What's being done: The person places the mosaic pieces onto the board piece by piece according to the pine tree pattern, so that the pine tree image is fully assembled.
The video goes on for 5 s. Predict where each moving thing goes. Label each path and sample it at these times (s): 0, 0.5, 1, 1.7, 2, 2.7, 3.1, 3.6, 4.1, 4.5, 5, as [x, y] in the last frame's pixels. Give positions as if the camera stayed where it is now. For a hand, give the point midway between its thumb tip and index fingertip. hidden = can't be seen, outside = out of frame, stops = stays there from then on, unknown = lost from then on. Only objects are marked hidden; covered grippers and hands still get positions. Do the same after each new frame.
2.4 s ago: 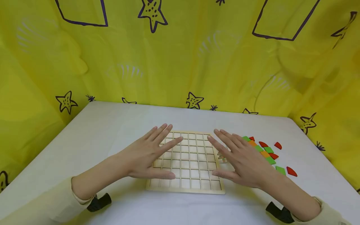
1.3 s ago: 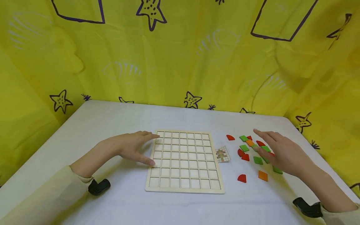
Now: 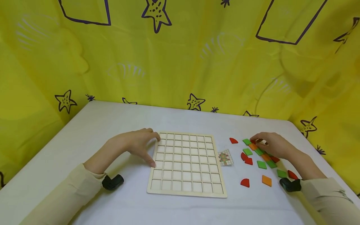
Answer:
red triangle mosaic piece: [253, 141] [253, 142] [251, 137] [228, 135] [218, 135] [196, 135] [189, 136] [186, 137] stops
right hand: [256, 144] [257, 145] [253, 141] [232, 139] [222, 138] [200, 138] [192, 139] [189, 139] [189, 140] [192, 138] [206, 135]

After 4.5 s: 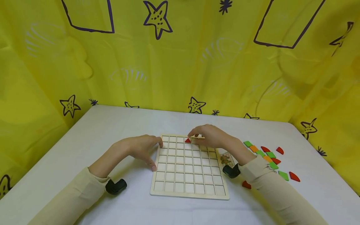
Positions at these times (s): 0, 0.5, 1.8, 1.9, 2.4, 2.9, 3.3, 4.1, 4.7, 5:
green square mosaic piece: [248, 154] [248, 154] [248, 154] [248, 154] [248, 154] [248, 154] [249, 154] [231, 146] [216, 144] [210, 144]
right hand: [193, 141] [207, 137] [241, 147] [243, 148] [250, 156] [250, 156] [251, 157] [235, 149] [219, 146] [213, 146]

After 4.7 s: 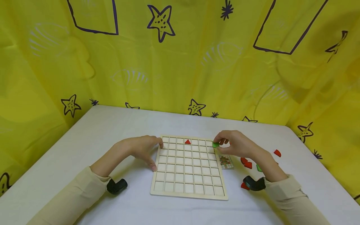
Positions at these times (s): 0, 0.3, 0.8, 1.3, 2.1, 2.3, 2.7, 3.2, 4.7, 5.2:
green square mosaic piece: [215, 145] [210, 145] [200, 146] [191, 147] [187, 148] stops
right hand: [219, 147] [213, 147] [202, 148] [195, 149] [190, 149] [191, 149] [198, 147] [212, 150] [257, 165] [265, 170]

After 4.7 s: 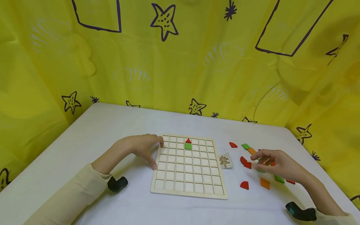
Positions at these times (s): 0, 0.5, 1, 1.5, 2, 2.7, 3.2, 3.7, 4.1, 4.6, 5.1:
green square mosaic piece: [260, 170] [260, 170] [261, 168] [259, 168] [253, 161] [238, 154] [226, 149] [216, 148] [209, 148] [205, 147] [203, 147]
right hand: [257, 165] [264, 171] [265, 170] [263, 170] [258, 164] [243, 157] [231, 153] [221, 151] [215, 150] [210, 149] [208, 149]

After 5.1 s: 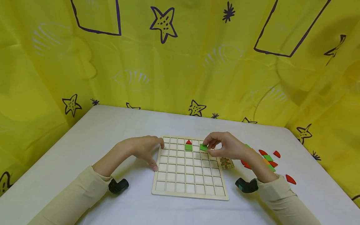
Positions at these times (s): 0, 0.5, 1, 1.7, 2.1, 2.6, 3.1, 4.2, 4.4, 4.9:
green square mosaic piece: [204, 148] [202, 147] [203, 148] [210, 150] [220, 152] [239, 157] [254, 163] [259, 170] stops
right hand: [208, 150] [207, 150] [207, 150] [215, 152] [225, 155] [244, 160] [260, 166] [257, 165] [250, 164] [244, 163]

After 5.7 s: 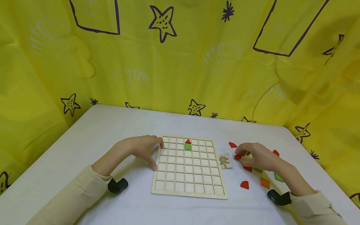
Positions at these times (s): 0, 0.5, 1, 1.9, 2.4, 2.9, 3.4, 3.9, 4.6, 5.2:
red quarter-circle mosaic piece: [238, 157] [228, 148] [211, 145] [187, 144] [181, 146] stops
right hand: [240, 161] [231, 151] [214, 147] [190, 147] [184, 148] [184, 149] [183, 148] [186, 146] [211, 141] [230, 145]

